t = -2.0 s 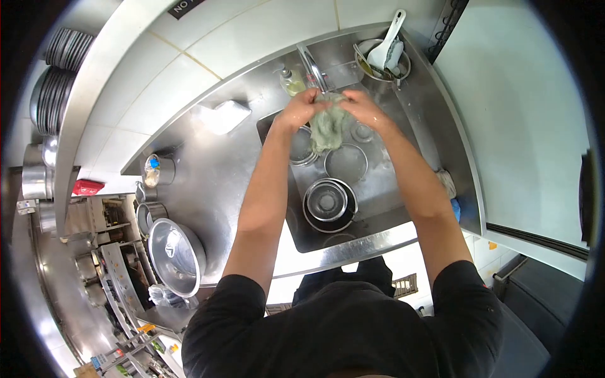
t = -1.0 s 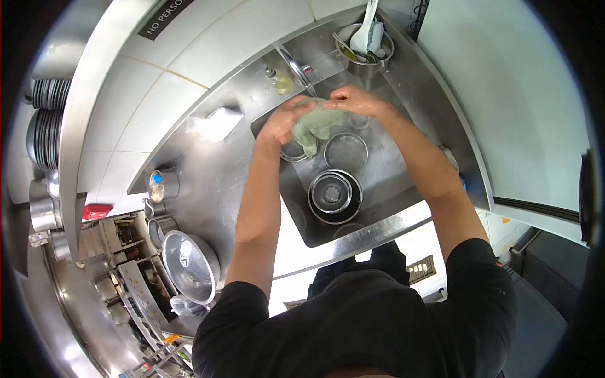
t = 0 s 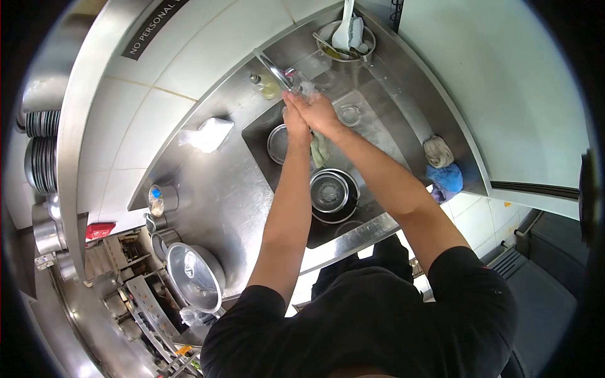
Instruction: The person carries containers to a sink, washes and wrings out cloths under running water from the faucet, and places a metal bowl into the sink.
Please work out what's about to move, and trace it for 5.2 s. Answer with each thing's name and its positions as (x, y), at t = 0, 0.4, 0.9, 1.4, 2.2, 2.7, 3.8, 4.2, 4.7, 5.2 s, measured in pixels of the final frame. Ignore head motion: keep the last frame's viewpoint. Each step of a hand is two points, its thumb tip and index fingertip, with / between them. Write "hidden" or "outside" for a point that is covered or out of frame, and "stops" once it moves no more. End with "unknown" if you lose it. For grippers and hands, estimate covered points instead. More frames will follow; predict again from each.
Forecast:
light green cloth: (318, 144) (295, 113) (317, 130) (305, 117) (304, 121) (319, 129) (308, 119) (311, 122) (298, 125) (317, 121)
left hand: (288, 95)/(302, 93) (279, 98)/(293, 92) (309, 98)/(323, 95) (291, 106)/(304, 103) (283, 99)/(302, 97) (303, 106)/(313, 103) (307, 118)/(300, 106) (297, 94)/(298, 91) (279, 120)/(265, 107) (320, 119)/(324, 114)
right hand: (296, 93)/(302, 103) (304, 97)/(312, 111) (300, 97)/(307, 100) (314, 92)/(313, 90) (287, 96)/(287, 97) (289, 91)/(296, 93) (315, 82)/(317, 83) (304, 87)/(296, 95) (307, 112)/(301, 104) (305, 96)/(303, 91)

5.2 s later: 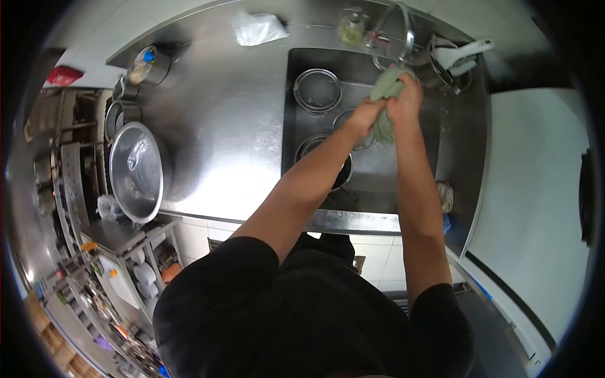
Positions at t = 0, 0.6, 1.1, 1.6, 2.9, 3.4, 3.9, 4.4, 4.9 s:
light green cloth: (386, 99) (378, 92) (386, 97) (399, 85) (354, 194) (369, 195) (412, 216) (438, 223) (448, 187)
large steel mixing bowl: (138, 172) (138, 172) (138, 172) (138, 172) (138, 172) (138, 172) (138, 175) (304, 153) (385, 145)
left hand: (388, 101)/(390, 98) (392, 95)/(392, 96) (388, 108)/(386, 92) (384, 89)/(393, 78) (352, 174)/(347, 168) (301, 182)/(290, 174) (156, 202)/(159, 196) (247, 184)/(248, 179) (340, 144)/(332, 144)
right hand: (401, 74)/(400, 69) (396, 123)/(401, 100) (387, 101)/(389, 82) (394, 94)/(398, 80) (345, 193)/(351, 194) (361, 202)/(362, 207) (396, 219)/(397, 218) (426, 228)/(437, 223) (442, 192)/(448, 183)

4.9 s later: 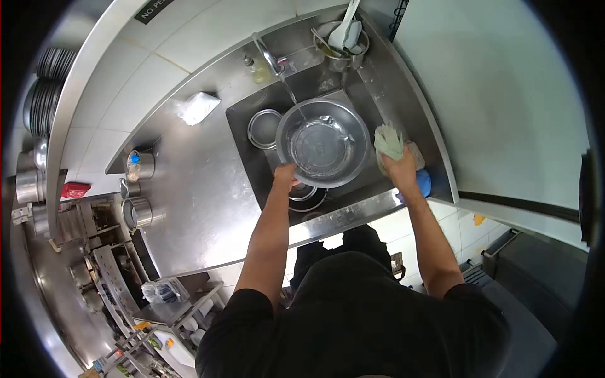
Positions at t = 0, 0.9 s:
light green cloth: (389, 144) (401, 169)
large steel mixing bowl: (322, 143) (350, 145)
left hand: (296, 163)/(293, 166) (290, 62)/(289, 66)
right hand: (384, 152)/(388, 140) (408, 185)/(415, 159)

